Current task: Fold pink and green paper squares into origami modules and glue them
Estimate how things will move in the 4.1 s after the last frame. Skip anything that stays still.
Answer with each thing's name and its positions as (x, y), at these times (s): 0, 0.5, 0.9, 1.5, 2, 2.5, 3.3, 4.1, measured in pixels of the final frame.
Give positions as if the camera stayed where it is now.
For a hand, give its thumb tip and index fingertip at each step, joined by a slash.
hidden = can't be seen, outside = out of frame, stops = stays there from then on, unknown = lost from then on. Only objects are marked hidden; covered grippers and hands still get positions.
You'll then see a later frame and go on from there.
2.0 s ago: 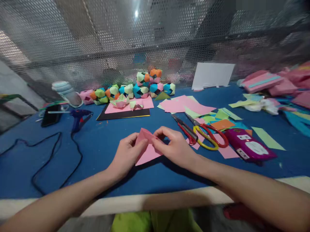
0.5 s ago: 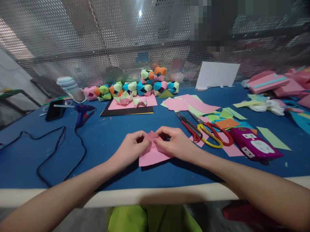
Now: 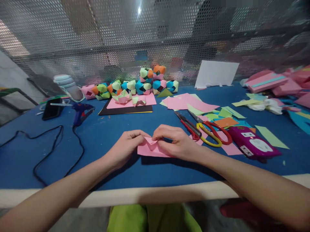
folded pink origami paper: (152, 148) (151, 149) (143, 149) (145, 143) (149, 147) (149, 147) (152, 151) (151, 143)
left hand: (146, 141)/(152, 141) (147, 142)/(152, 139) (150, 138)/(145, 139) (146, 135)/(145, 136) (149, 138)/(148, 140) (152, 139)/(147, 142) (154, 141)/(150, 146) (148, 136)/(142, 140)
right hand: (161, 140)/(153, 143) (160, 144)/(154, 148) (154, 146)/(144, 145) (146, 135)/(147, 139) (150, 137)/(150, 140) (152, 137)/(148, 140) (154, 139)/(150, 142) (153, 137)/(149, 131)

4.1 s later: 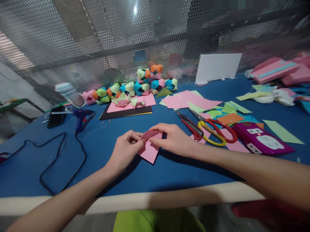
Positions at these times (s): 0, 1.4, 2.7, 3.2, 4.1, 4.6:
folded pink origami paper: (150, 147) (152, 153) (150, 153) (151, 154) stops
left hand: (147, 140)/(140, 144) (152, 139)/(153, 149) (152, 142)/(155, 143) (153, 142)/(156, 143) (151, 146)/(149, 151) (151, 143)/(155, 144)
right hand: (151, 140)/(147, 134) (155, 136)/(150, 139) (156, 135)/(151, 141) (153, 137)/(153, 143) (150, 143)/(149, 144) (152, 141)/(153, 145)

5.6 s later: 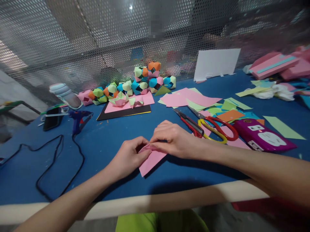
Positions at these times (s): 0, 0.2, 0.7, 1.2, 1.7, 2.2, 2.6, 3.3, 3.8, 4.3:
folded pink origami paper: (152, 159) (152, 161) (145, 146) (157, 124) (156, 129) (152, 132) (153, 134) (154, 136) (153, 135) (155, 136)
left hand: (151, 150)/(151, 152) (149, 152)/(148, 155) (141, 138)/(138, 142) (155, 126)/(150, 125) (153, 126)/(153, 123) (153, 126)/(148, 127) (153, 126)/(149, 129) (152, 127)/(145, 131) stops
right hand: (150, 146)/(151, 148) (150, 150)/(152, 153) (151, 133)/(148, 127) (160, 118)/(154, 118) (157, 121)/(153, 119) (158, 127)/(146, 122) (157, 128)/(146, 123) (156, 128)/(147, 127) (156, 129)/(147, 124) (152, 120)/(154, 125)

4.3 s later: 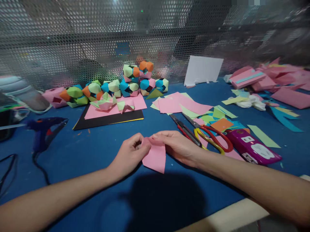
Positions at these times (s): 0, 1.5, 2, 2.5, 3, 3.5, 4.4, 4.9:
folded pink origami paper: (155, 155) (152, 150) (152, 153) (155, 155) (155, 155) (156, 154) (154, 152) (155, 156)
left hand: (150, 144)/(142, 151) (148, 142)/(143, 146) (150, 142)/(142, 147) (153, 143)/(151, 144) (150, 139)/(148, 146) (151, 139)/(148, 145) (150, 139)/(152, 143) (150, 140)/(152, 145)
right hand: (151, 136)/(152, 140) (158, 141)/(145, 138) (153, 143)/(145, 141) (152, 140)/(152, 144) (152, 141)/(153, 146) (154, 141)/(155, 147) (154, 141)/(151, 147) (154, 144)/(154, 151)

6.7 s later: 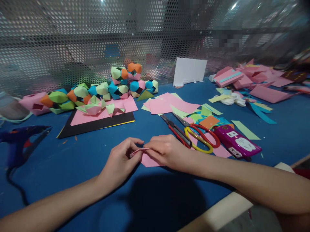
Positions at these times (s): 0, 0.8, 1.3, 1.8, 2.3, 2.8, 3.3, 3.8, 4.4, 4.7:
folded pink origami paper: (148, 159) (144, 156) (146, 157) (144, 146) (144, 152) stops
left hand: (141, 150)/(137, 155) (140, 149)/(133, 154) (145, 147)/(135, 153) (140, 142)/(138, 141) (142, 143)/(146, 142) (139, 141)/(142, 142) (136, 142)/(133, 148) (140, 141)/(142, 141) (138, 140)/(141, 142) (137, 139)/(142, 140)
right hand: (145, 150)/(147, 154) (144, 150)/(142, 152) (146, 146)/(140, 148) (150, 142)/(147, 146) (150, 145)/(145, 149) (150, 143)/(141, 133) (149, 142)/(148, 138) (148, 145)/(141, 146) (148, 145)/(136, 142) (149, 146)/(136, 145)

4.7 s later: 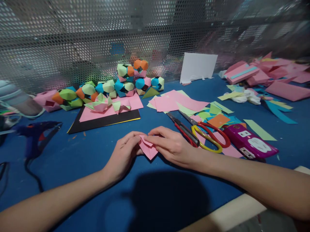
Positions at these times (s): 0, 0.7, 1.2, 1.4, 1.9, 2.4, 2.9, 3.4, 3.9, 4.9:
left hand: (143, 136)/(148, 137) (148, 140)/(148, 145) (143, 137)/(144, 142) (144, 137)/(146, 141) (146, 141)/(147, 138) (148, 140)/(149, 137) (147, 140)/(149, 136) (145, 137)/(149, 136) (144, 137)/(148, 133) (147, 139)/(149, 141)
right hand: (155, 143)/(142, 142) (152, 139)/(154, 143) (157, 142)/(148, 143) (152, 143)/(149, 145) (152, 139)/(150, 141) (152, 139)/(151, 142) (153, 139)/(151, 141) (154, 138)/(150, 141) (151, 138)/(148, 141) (153, 138)/(152, 142)

